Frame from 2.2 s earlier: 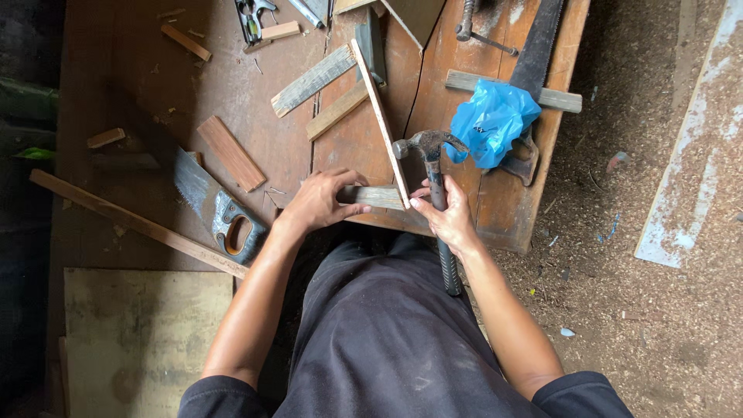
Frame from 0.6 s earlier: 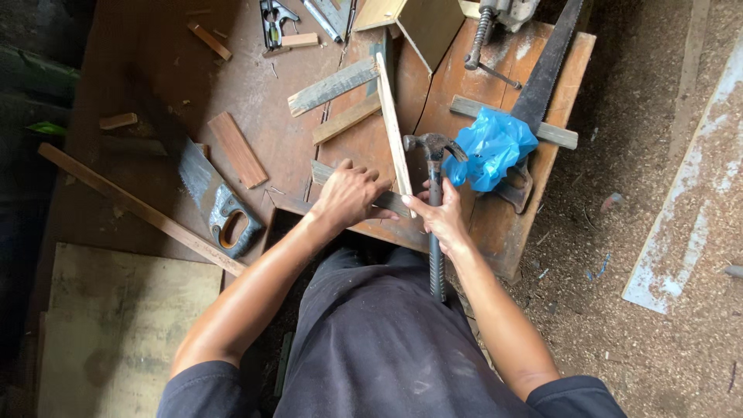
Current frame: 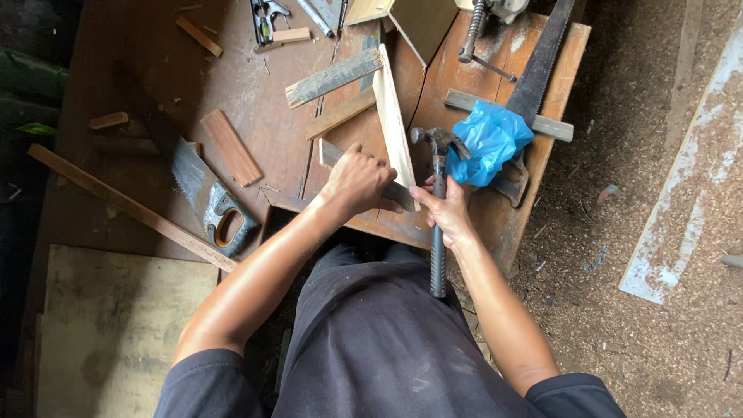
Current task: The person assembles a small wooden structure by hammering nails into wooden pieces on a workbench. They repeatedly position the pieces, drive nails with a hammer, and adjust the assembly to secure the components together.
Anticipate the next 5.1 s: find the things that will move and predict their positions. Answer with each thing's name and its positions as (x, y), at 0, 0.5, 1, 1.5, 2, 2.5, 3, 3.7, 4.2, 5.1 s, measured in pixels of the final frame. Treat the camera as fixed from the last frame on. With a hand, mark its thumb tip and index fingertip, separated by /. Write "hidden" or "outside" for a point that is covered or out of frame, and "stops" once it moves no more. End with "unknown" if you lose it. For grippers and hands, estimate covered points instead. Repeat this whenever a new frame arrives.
claw hammer: (439, 197) (425, 201) (425, 201) (430, 206) (427, 200) (403, 224) (413, 247) (486, 260) (504, 262) (483, 251)
plywood panel with wooden legs: (395, 125) (384, 128) (384, 125) (380, 130) (377, 129) (362, 133) (355, 153) (393, 152) (409, 170) (399, 182)
short grey wooden stick: (366, 175) (358, 190) (356, 200) (351, 202) (302, 170) (322, 175) stops
left hand: (399, 218)/(380, 185) (397, 215)/(375, 187) (401, 213)/(375, 192) (386, 216)/(360, 202) (336, 167)/(335, 151) (390, 169)/(372, 144) (347, 179)/(351, 156) (380, 205)/(372, 178) (390, 228)/(386, 194) (385, 218)/(384, 205)
right hand: (412, 190)/(429, 183) (418, 181)/(416, 186) (415, 183)/(415, 186) (402, 202)/(418, 190) (399, 194)/(416, 186) (374, 218)/(397, 207) (401, 234)/(403, 236) (473, 249)/(474, 253) (487, 248)/(493, 250) (466, 234)/(475, 238)

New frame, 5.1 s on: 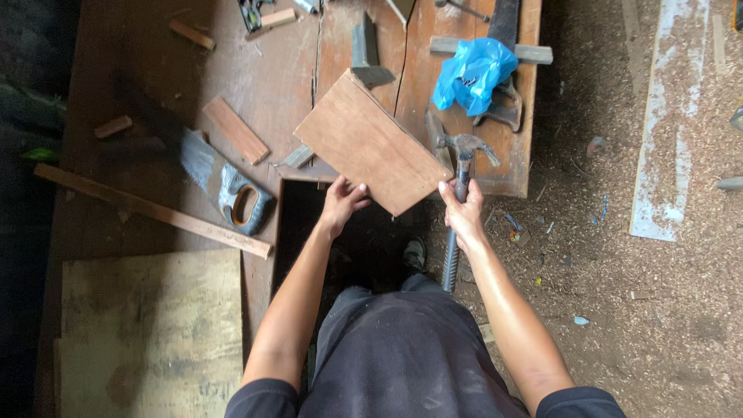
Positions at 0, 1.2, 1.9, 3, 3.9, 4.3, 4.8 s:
claw hammer: (460, 197) (445, 165) (392, 153) (478, 177) (466, 177) (429, 182) (424, 188)
plywood panel with wooden legs: (371, 144) (364, 205) (376, 209) (335, 199) (338, 146) (332, 149) (330, 153)
left hand: (364, 185)/(362, 174) (383, 254)/(381, 250) (372, 215)/(369, 196) (322, 220)/(318, 204) (344, 183)/(360, 175) (349, 205)/(363, 168) (382, 166)/(381, 130)
right hand: (441, 183)/(451, 186) (419, 178)/(428, 170) (388, 188)/(392, 170) (473, 167)/(464, 178) (458, 182)/(462, 186) (421, 187)/(428, 187) (416, 189)/(424, 188)

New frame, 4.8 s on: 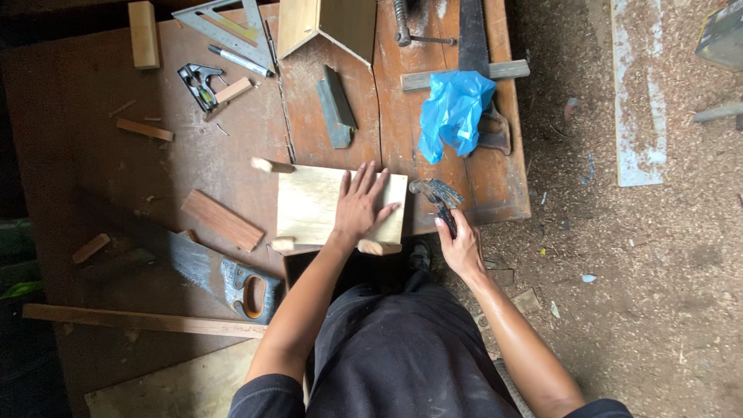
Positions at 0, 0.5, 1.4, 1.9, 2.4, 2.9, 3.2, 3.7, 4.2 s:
claw hammer: (446, 216) (436, 217) (446, 210) (451, 214) (456, 213) (456, 217) (443, 210) (403, 215) (460, 206)
plywood panel with wooden legs: (341, 207) (341, 210) (339, 208) (342, 205) (339, 203) (320, 196) (317, 191) (323, 202) (360, 205)
left hand: (397, 204)/(384, 168) (397, 206)/(385, 170) (396, 206)/(386, 170) (398, 204)/(388, 170) (403, 225)/(382, 168) (363, 179)/(346, 153) (324, 168)/(316, 140) (331, 173)/(319, 144) (417, 188)/(393, 164)
right hand: (439, 220)/(446, 215) (433, 220)/(436, 213) (442, 215)/(447, 205) (442, 217)/(444, 211) (448, 209)/(452, 214) (448, 210)/(449, 221) (435, 202)/(435, 212) (405, 189)/(390, 206) (463, 184)/(446, 197)

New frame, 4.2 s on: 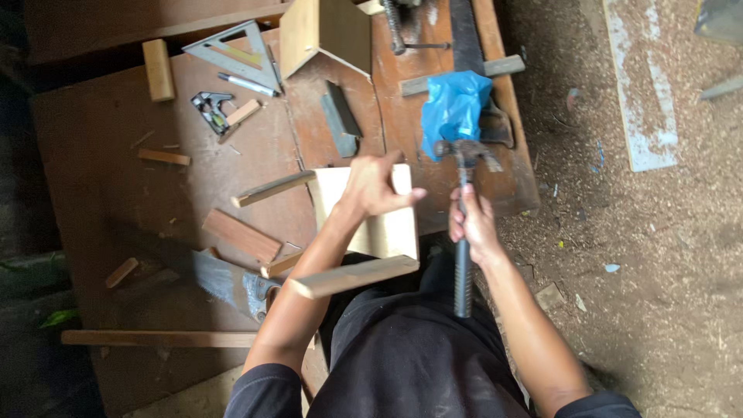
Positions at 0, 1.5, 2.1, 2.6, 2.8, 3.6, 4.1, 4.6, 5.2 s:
claw hammer: (466, 209) (502, 193) (494, 179) (485, 175) (485, 176) (484, 183) (485, 182) (485, 179) (498, 176)
plywood panel with wooden legs: (367, 214) (398, 215) (400, 217) (398, 216) (396, 216) (396, 219) (395, 221) (393, 218) (384, 205)
left hand: (421, 193)/(397, 172) (452, 174)/(421, 162) (438, 181)/(428, 172) (439, 181)/(430, 173) (438, 181)/(429, 174) (434, 178)/(427, 174) (433, 177)/(424, 176) (433, 176)/(425, 173) (428, 172)/(423, 169)
right hand: (467, 187)/(451, 201) (490, 183)/(493, 190) (490, 180)/(489, 179) (482, 181)/(482, 176) (482, 184)/(483, 179) (479, 185)/(480, 178) (480, 187)/(480, 177) (481, 184)/(480, 173) (492, 183)/(496, 176)

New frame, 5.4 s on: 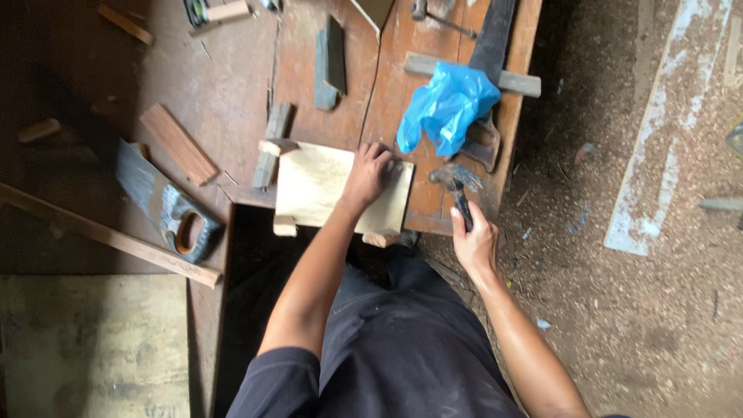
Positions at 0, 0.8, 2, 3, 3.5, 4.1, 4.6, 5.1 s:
claw hammer: (462, 206) (381, 165) (454, 175) (459, 197) (439, 197) (454, 189) (468, 176) (461, 178)
plywood panel with wooden legs: (344, 188) (312, 188) (367, 178) stops
short grey wooden stick: (273, 142) (265, 137) (295, 113) (360, 134) (374, 162) (392, 118) (404, 135) (399, 147)
left hand: (401, 166)/(396, 159) (258, 160)/(246, 147) (324, 160)/(314, 151) (385, 173)/(368, 135) (386, 175)/(385, 171) (408, 130)/(407, 123) (418, 148)/(421, 142) (416, 155)/(412, 144)
right hand: (455, 211)/(462, 207) (372, 171)/(379, 165) (448, 189)/(451, 188) (453, 207)/(454, 209) (433, 205)/(436, 201) (450, 198)/(452, 200) (465, 184)/(471, 177) (457, 185)/(459, 182)

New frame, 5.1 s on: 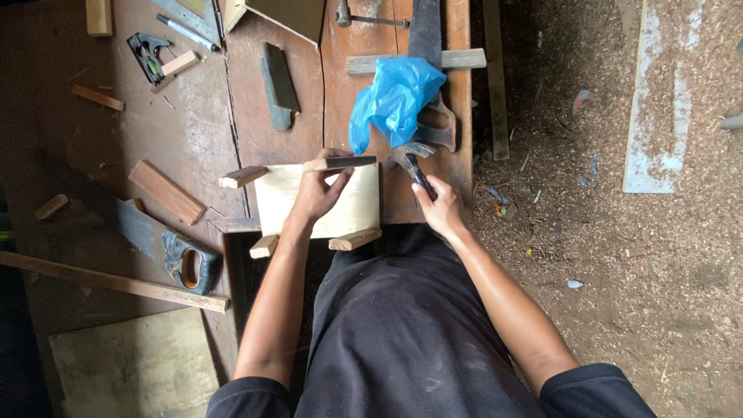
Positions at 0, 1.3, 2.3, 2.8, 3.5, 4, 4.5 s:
claw hammer: (419, 176) (417, 171) (408, 181) (410, 167) (402, 170) (408, 161) (404, 168)
short grey wooden stick: (341, 163) (350, 160) (362, 160) stops
left hand: (352, 169)/(348, 158) (361, 170)/(362, 157) (368, 173)/(372, 157) stops
right hand: (414, 185)/(421, 180) (413, 182)/(420, 176) (405, 196)/(408, 170) (406, 186)/(411, 158) stops

